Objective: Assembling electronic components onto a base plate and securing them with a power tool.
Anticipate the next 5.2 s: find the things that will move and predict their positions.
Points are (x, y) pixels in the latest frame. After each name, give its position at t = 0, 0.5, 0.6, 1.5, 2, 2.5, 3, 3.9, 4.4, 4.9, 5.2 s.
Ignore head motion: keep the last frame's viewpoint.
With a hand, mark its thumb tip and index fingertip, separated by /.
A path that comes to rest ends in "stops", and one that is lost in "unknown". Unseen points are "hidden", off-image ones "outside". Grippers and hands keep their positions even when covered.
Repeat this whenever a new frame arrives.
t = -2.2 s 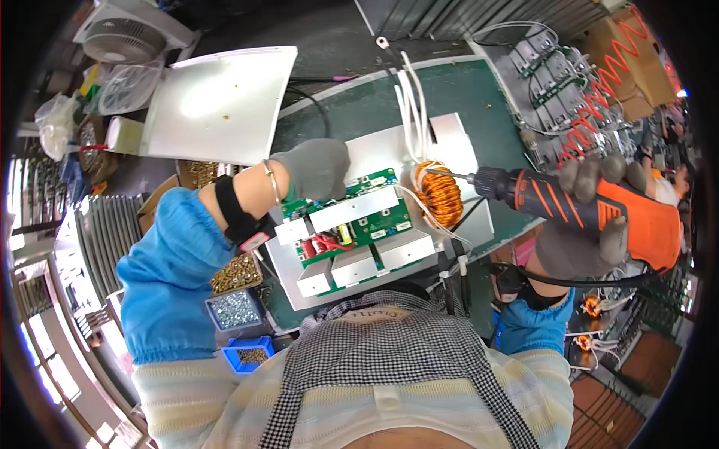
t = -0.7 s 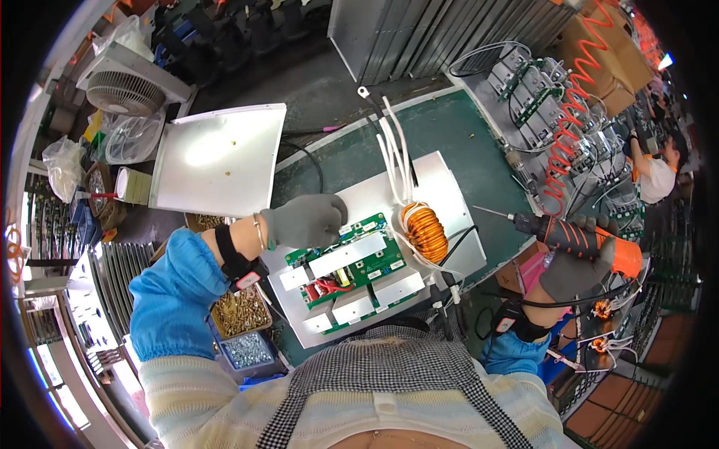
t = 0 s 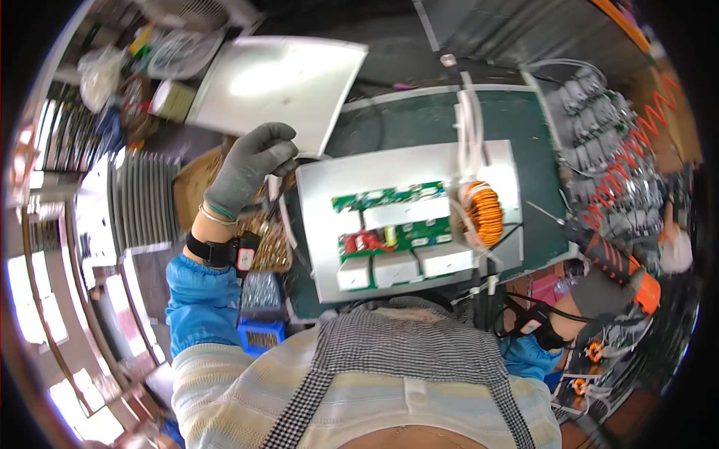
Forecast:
orange and black electric screwdriver: (613, 264) (625, 237) (627, 237) (595, 258) (542, 385) (538, 427) (540, 445) (566, 409) (593, 365) (597, 360) (593, 388)
left hand: (289, 151)/(293, 142) (298, 295)/(301, 291) (302, 295)/(304, 289) (365, 352)/(357, 341) (453, 395)/(452, 386) (481, 414)/(473, 409) (537, 444)/(538, 436) (555, 429)/(560, 422) (548, 422)/(553, 415) stops
right hand: (638, 274)/(634, 251) (650, 245)/(651, 225) (643, 236)/(649, 221) (617, 258)/(611, 228) (567, 397)/(570, 372) (549, 434)/(553, 420) outside/(547, 445) (570, 405)/(578, 406) (595, 361)/(603, 362) (598, 356)/(606, 357) (596, 380)/(601, 385)

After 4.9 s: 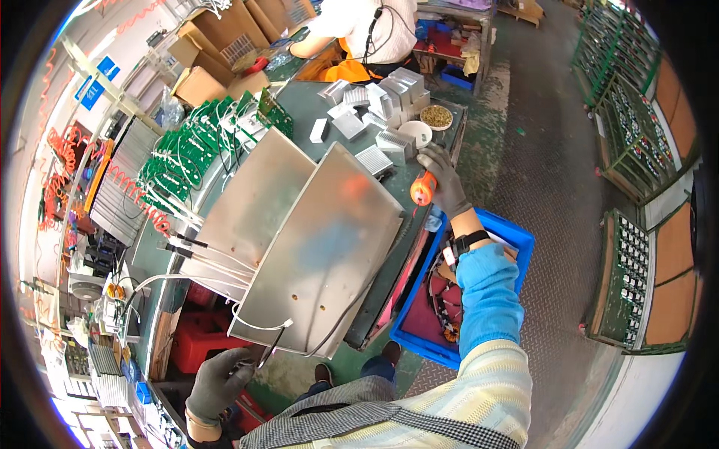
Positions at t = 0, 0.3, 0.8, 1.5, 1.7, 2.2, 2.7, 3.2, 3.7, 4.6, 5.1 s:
orange and black electric screwdriver: (426, 183) (439, 211) (335, 420) (170, 443) (137, 444) (109, 384) (100, 314) (89, 304) (72, 297) (86, 280) (88, 282)
left hand: (248, 372)/(247, 358) (251, 371)/(251, 356) (181, 324)/(216, 308) (180, 406)/(181, 400) (175, 421)/(175, 415) (145, 403)/(153, 400) (127, 355)/(132, 354) (106, 337)/(112, 336) (95, 317)/(103, 317) (125, 344)/(127, 341) (123, 337)/(126, 334)
right hand: (420, 178)/(419, 159) (422, 200)/(428, 183) (335, 423)/outside outside/(157, 440) outside/(119, 436) (102, 382)/(88, 361) (90, 307)/(89, 292) (79, 295)/(82, 291) (64, 297)/(62, 281) (88, 284)/(84, 272) (89, 287)/(87, 273)

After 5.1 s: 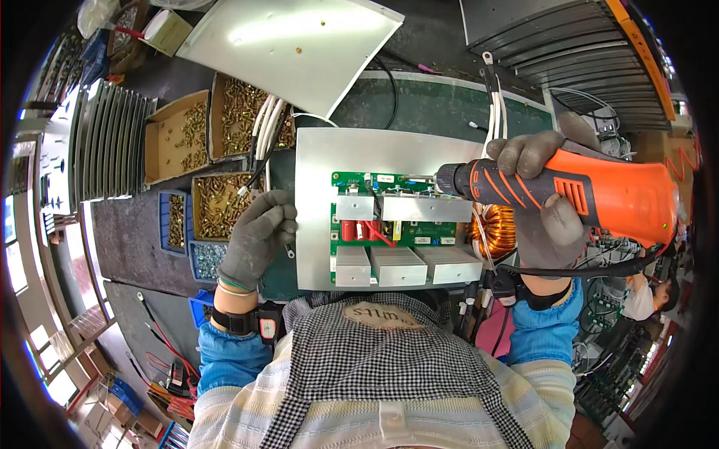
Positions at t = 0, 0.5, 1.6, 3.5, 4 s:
orange and black electric screwdriver: (562, 189) (556, 165) (538, 140) hidden (658, 259)
left hand: (279, 208)/(287, 198) (281, 204)/(287, 193) (283, 213)/(292, 201) (225, 336)/(226, 328) (212, 327)/(216, 322)
right hand: (543, 203)/(560, 104) (475, 218)/(453, 97) (437, 174)/(453, 83) (633, 166)/(614, 132) (617, 179)/(602, 140)

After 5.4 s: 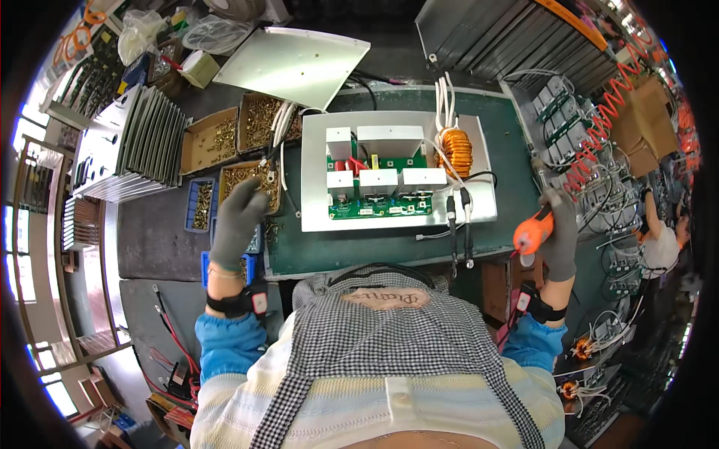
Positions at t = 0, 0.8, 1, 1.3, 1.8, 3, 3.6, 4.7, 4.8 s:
orange and black electric screwdriver: (537, 224) (510, 203) (503, 196) (505, 182) stops
metal base plate with circuit board and copper coil: (395, 172) (395, 172) (393, 177) (394, 177) (391, 186) (394, 174) (403, 169) stops
left hand: (261, 197)/(261, 183) (326, 196)/(321, 173) (327, 198)/(319, 176) (328, 207)/(318, 183) (335, 212)/(325, 188) (335, 190)/(332, 171) (417, 191)/(423, 165) (374, 174)/(373, 164) (373, 177)/(378, 163)
right hand: (537, 219)/(548, 191) (509, 204)/(499, 197) (507, 190)/(495, 178) (504, 162)/(501, 151) (461, 209)/(473, 191) (549, 288)/(538, 271) (390, 13)/outside (474, 153)/(467, 154) (479, 133)/(468, 139)

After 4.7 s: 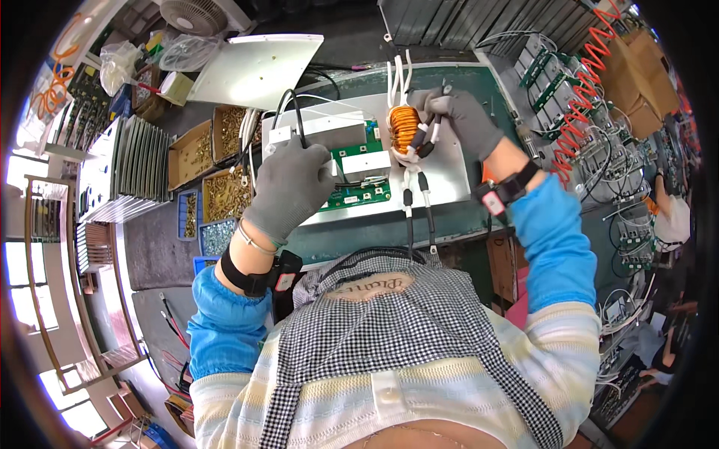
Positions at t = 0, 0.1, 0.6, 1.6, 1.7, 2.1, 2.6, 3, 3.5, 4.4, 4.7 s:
left hand: (321, 167)/(322, 157) (320, 170)/(325, 155) (291, 190)/(283, 185) (404, 167)/(385, 155) (402, 165)/(393, 152) (395, 159)/(390, 145) (375, 142)/(375, 135) (365, 135)/(368, 132) (364, 151)/(350, 148) (364, 121)/(358, 100) (361, 152)/(370, 115)
right hand: (427, 128)/(421, 131) (436, 106)/(425, 115) (409, 210)/(415, 198) (388, 203)/(392, 190) (389, 193)/(395, 183) (388, 182)/(398, 185) (400, 171)/(411, 169) (395, 181)/(409, 179) (414, 170)/(394, 145) (404, 215)/(397, 182) (395, 182)/(394, 178)

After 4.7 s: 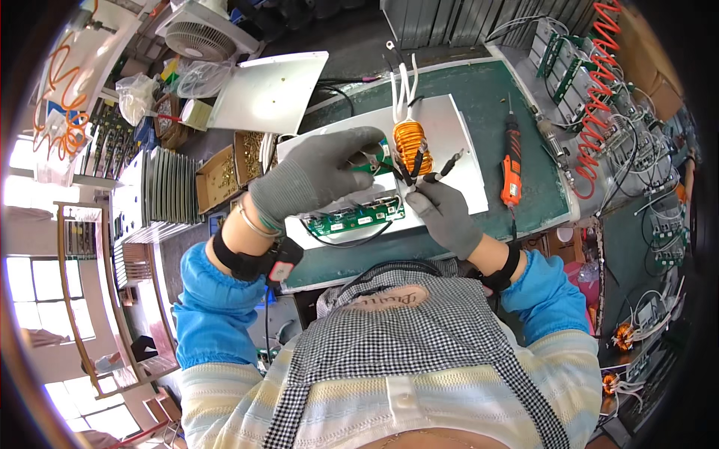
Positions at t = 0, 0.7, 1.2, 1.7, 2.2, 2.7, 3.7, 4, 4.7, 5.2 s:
silver pneumatic screwdriver with red coiled hose: (552, 140) (552, 140) (552, 140) (552, 140) (552, 140) (552, 140) (552, 140) (552, 140) (548, 139) (657, 143)
left hand: (366, 176)/(373, 136) (368, 167)/(365, 162) (385, 151)/(370, 149) (383, 157)/(367, 153) (363, 164)/(369, 163) (364, 165)/(377, 159) (261, 143)/(262, 121) (213, 218)/(210, 205) (256, 271)/(252, 265) (252, 189)/(243, 167)
right hand: (407, 200)/(408, 194) (410, 206)/(417, 186) (417, 186)/(418, 189) (413, 182)/(427, 188) (410, 180)/(419, 176) (396, 179)/(409, 182) (591, 195)/(586, 194) (565, 189)/(565, 182) (511, 80)/(507, 58) (637, 133)/(650, 115)

